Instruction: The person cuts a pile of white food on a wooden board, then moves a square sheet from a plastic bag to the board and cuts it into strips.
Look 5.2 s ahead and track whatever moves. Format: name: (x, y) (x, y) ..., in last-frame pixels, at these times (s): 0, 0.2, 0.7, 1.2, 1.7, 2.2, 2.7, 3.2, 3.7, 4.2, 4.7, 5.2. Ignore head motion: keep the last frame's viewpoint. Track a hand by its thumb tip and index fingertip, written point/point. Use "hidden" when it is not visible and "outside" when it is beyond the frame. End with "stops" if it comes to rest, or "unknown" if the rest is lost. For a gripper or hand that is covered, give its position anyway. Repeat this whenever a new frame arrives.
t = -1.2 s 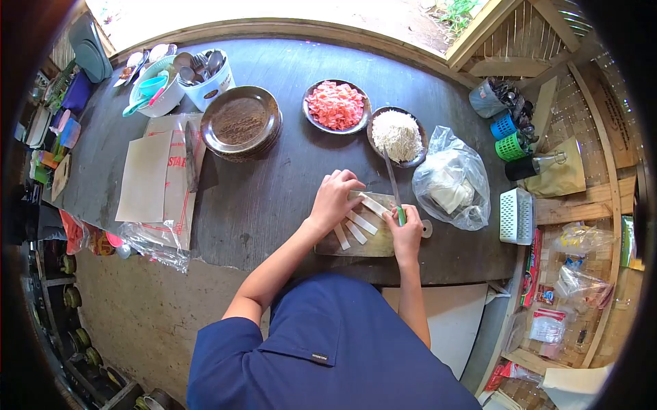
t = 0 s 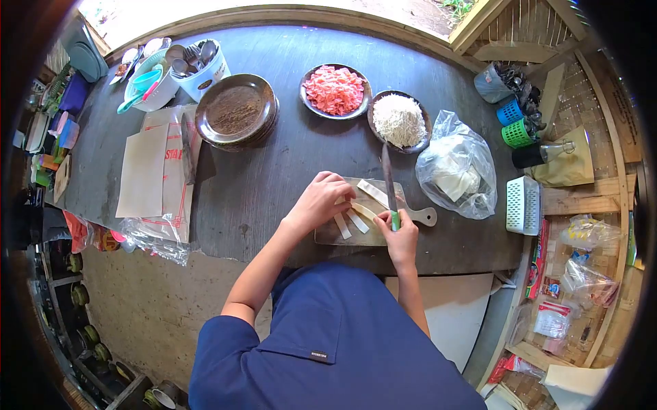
green-handled knife: (390, 191) (412, 185) (391, 196) (373, 199) (361, 206) (351, 206) (355, 206) (380, 180) (407, 178) (407, 186) (383, 225) (373, 249)
white food strip: (363, 210) (376, 199) (375, 194) (375, 194) (375, 194) (375, 194) (375, 194) (375, 194) hidden hidden hidden hidden
white food strip: (357, 220) (357, 220) (357, 220) (357, 220) (357, 220) (357, 220) (357, 220) (357, 220) (357, 220) (357, 220) (354, 227) (347, 229)
white food strip: (341, 224) (341, 224) (341, 224) (341, 224) (338, 216) (338, 220) (341, 227) (359, 200) (380, 195) stops
left hand: (349, 205)/(349, 198) (360, 195)/(360, 188) (351, 212)/(353, 201) (351, 218)/(348, 208) (328, 211)/(328, 195) (327, 216)/(326, 204) (329, 226)/(330, 216) (348, 201)/(347, 195) (364, 197)/(368, 182) (350, 208)/(358, 189) (352, 235)/(347, 227) (347, 240)/(351, 229)
right hand: (377, 219)/(388, 222) (390, 208)/(400, 214) (373, 225)/(385, 223) (361, 231)/(372, 228) (348, 236)/(362, 231) (344, 238)/(355, 233) (348, 240)/(357, 233) (369, 206)/(377, 207) (389, 210)/(401, 205) (387, 212)/(398, 211) (392, 242)/(387, 254) (378, 258)/(382, 267)

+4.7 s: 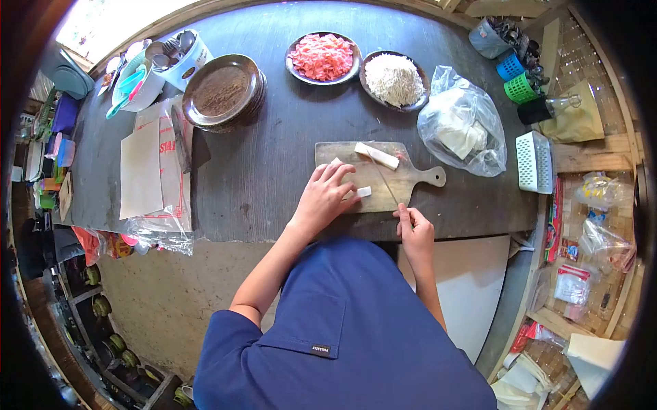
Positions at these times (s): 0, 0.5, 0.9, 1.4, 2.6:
green-handled knife: (389, 189) (381, 215) stops
left hand: (357, 201)/(351, 194) (352, 207)/(355, 196) (348, 212)/(353, 198) stops
right hand: (400, 205)/(396, 219) (387, 224)/(393, 234) (387, 228)/(392, 238) (386, 228)/(390, 237) (384, 222)/(388, 229)

